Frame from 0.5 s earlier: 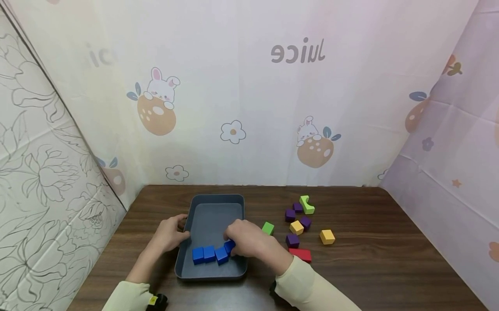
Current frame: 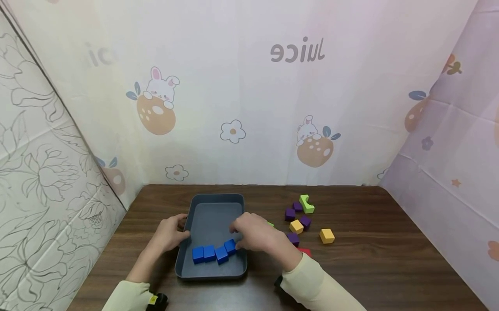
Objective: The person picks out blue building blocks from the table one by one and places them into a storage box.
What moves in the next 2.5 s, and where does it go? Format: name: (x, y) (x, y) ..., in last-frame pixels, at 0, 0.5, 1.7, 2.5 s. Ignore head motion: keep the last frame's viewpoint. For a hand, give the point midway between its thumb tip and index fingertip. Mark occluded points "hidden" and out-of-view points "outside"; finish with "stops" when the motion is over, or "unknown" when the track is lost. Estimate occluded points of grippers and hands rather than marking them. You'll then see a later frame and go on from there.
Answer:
left hand: (193, 226) (194, 226) (195, 223) (203, 204)
right hand: (240, 243) (247, 239) (274, 229) (278, 216)

